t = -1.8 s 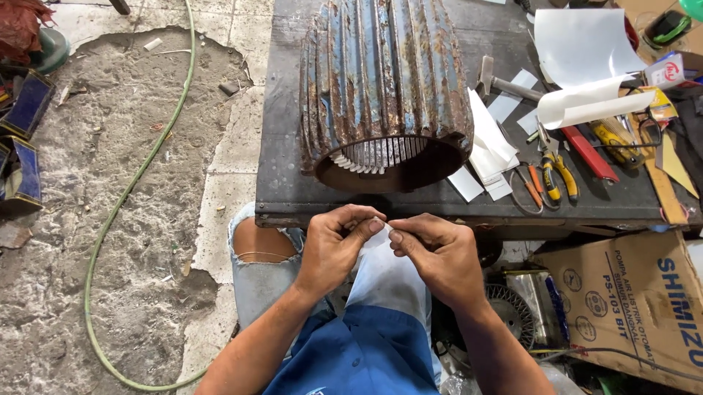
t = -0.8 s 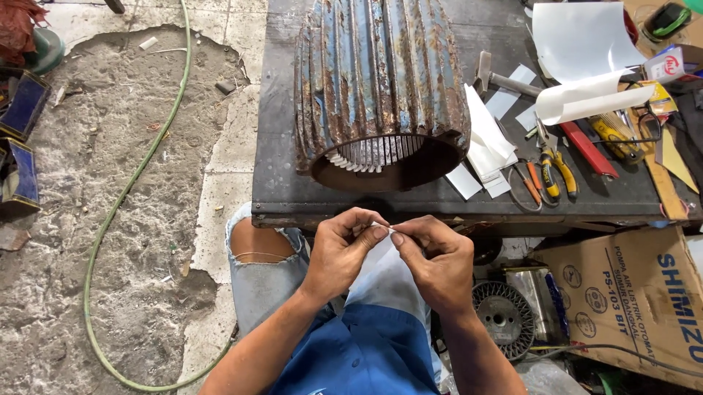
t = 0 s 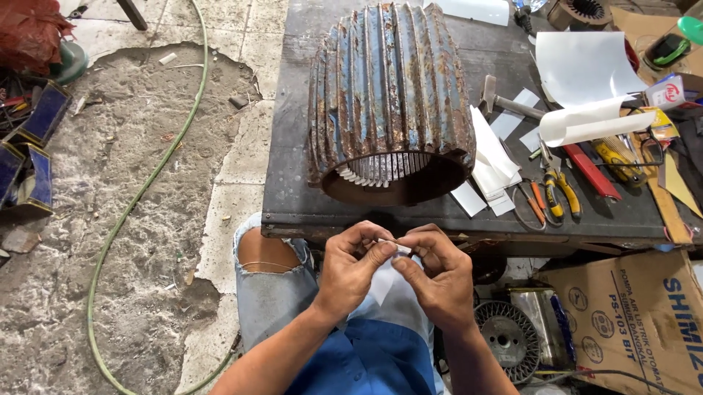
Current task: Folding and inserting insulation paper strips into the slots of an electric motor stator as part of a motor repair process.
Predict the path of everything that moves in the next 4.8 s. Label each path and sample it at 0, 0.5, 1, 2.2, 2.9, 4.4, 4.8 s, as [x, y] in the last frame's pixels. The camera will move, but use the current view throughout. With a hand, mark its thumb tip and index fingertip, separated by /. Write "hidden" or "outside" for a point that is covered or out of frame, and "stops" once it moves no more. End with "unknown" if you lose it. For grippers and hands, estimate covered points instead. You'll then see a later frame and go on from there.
white insulation paper strip: [384, 272] [386, 261] [382, 246] [358, 249] [382, 253] [382, 259] [396, 251]
left hand: [395, 244]/[393, 243] [386, 237]/[383, 235] [389, 245]/[384, 219] [383, 234]/[391, 234] [390, 237]/[388, 229] [394, 234]/[396, 230] [404, 244]/[407, 243]
right hand: [396, 257]/[399, 245] [389, 246]/[392, 236] [393, 251]/[392, 244] [400, 241]/[392, 238] [389, 242]/[389, 235] [400, 247]/[400, 237] [401, 257]/[402, 249]

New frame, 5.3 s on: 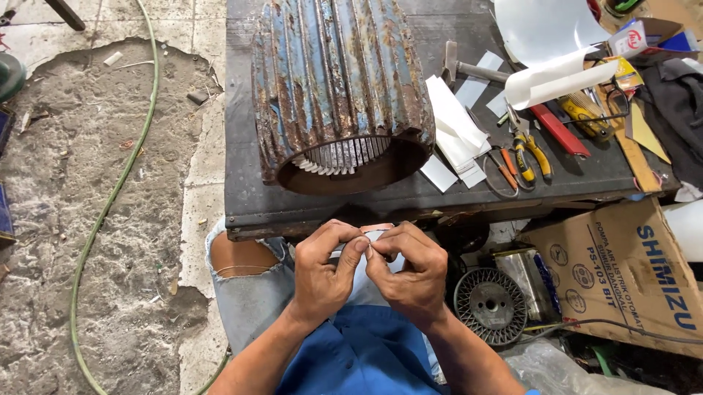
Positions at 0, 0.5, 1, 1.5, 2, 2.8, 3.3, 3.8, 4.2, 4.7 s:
white insulation paper strip: [370, 238] [360, 237] [367, 246] [318, 260] [275, 235] [285, 237] [283, 255] [287, 257] [288, 236] [290, 246]
yellow-handled long-nose pliers: [524, 142] [524, 142] [524, 142] [524, 142] [514, 142] [507, 184] [389, 236] [386, 241] stops
left hand: [363, 235]/[368, 241] [366, 245]/[365, 242] [413, 326]/[377, 313] [383, 246]/[384, 229] [326, 219]/[334, 213] [344, 227]/[353, 226] [351, 234]/[358, 236] [356, 237]/[357, 231] [360, 246]/[360, 241] [359, 244]/[364, 233]
right hand: [369, 245]/[370, 248] [366, 242]/[364, 243] [421, 222]/[422, 230] [379, 245]/[382, 241] [495, 148]/[530, 131] [477, 207]/[499, 164] [404, 241]/[384, 210] [395, 242]/[386, 233] [400, 240]/[390, 234] [400, 239]/[389, 232]

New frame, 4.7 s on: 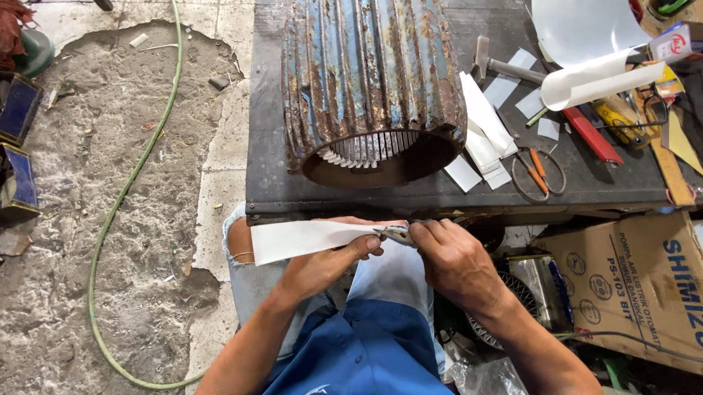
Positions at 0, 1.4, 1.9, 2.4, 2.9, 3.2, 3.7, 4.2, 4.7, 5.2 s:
white insulation paper strip: [312, 237] [323, 226] [315, 226] [306, 221] [341, 229] [390, 243] [384, 250] [382, 243] [328, 273] [305, 237]
yellow-handled long-nose pliers: [406, 236] [404, 243] [392, 239] [378, 244] [440, 233] [430, 247] [423, 264] [416, 259] [439, 250] [421, 240]
left hand: [381, 240]/[386, 230] [382, 237]/[376, 245] [369, 223]/[373, 239] [355, 220]/[370, 234] [386, 242]/[392, 249] [393, 272]/[383, 264] [375, 248]/[378, 244] [371, 246]/[377, 240] [389, 264]/[392, 238] [367, 227]/[373, 224]
right hand: [421, 238]/[410, 230] [417, 244]/[406, 235] [395, 243]/[389, 233] [372, 255]/[372, 229] [397, 239]/[415, 220] [402, 248]/[415, 234] [394, 256]/[402, 245] [393, 253]/[399, 243] [399, 254]/[417, 245] [400, 242]/[399, 221]

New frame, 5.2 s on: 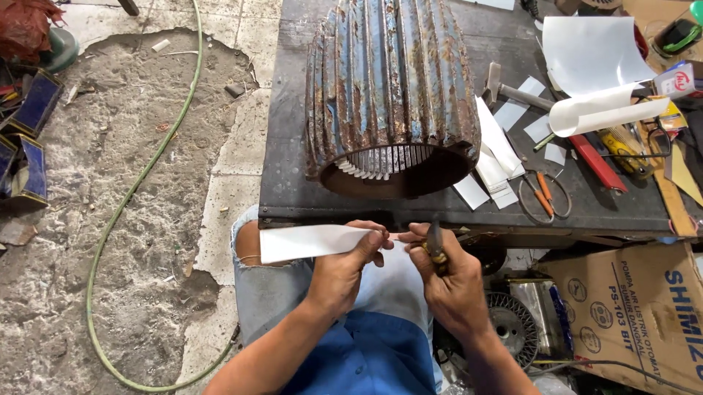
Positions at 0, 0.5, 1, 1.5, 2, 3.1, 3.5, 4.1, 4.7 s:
white insulation paper strip: [319, 240] [316, 233] [326, 234] [323, 239] [323, 236] [333, 219] [332, 226] [331, 239] [303, 230]
yellow-handled long-nose pliers: [436, 247] [424, 241] [426, 242] [416, 251] [417, 248] [413, 251] [409, 254] [405, 255] [565, 173]
left hand: [380, 234]/[385, 232] [375, 233]/[382, 233] [388, 237]/[395, 237] [388, 242]/[394, 241] [385, 240]/[385, 240] [390, 246]/[390, 250] [387, 242]/[389, 249] [391, 235]/[393, 247] [347, 230]/[365, 245]
right hand: [412, 250]/[411, 229] [448, 250]/[428, 219] [450, 246]/[430, 222] [429, 261]/[424, 255] [434, 255]/[425, 247] [433, 259]/[416, 244] [432, 265]/[408, 241] [394, 257]/[393, 238] [540, 179]/[560, 175]

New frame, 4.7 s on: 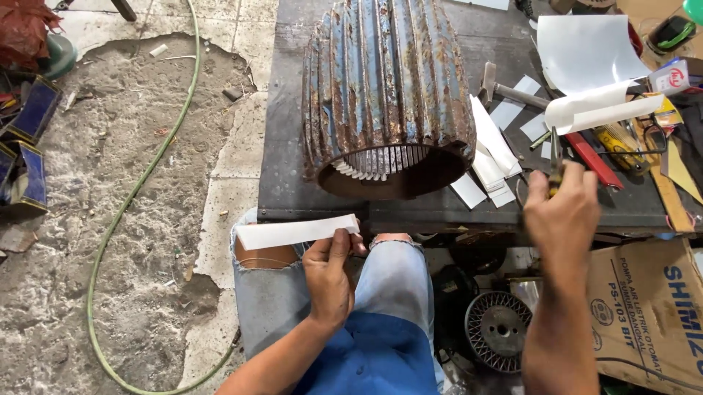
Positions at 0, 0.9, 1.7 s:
white insulation paper strip: [298, 232] [359, 260] [387, 260]
yellow-handled long-nose pliers: [556, 171] [535, 165] [535, 165]
left hand: [342, 231]/[360, 245] [373, 289]/[355, 289] [388, 266]/[391, 264]
right hand: [532, 178]/[552, 173] [397, 285]/[389, 273] [401, 263]/[395, 261]

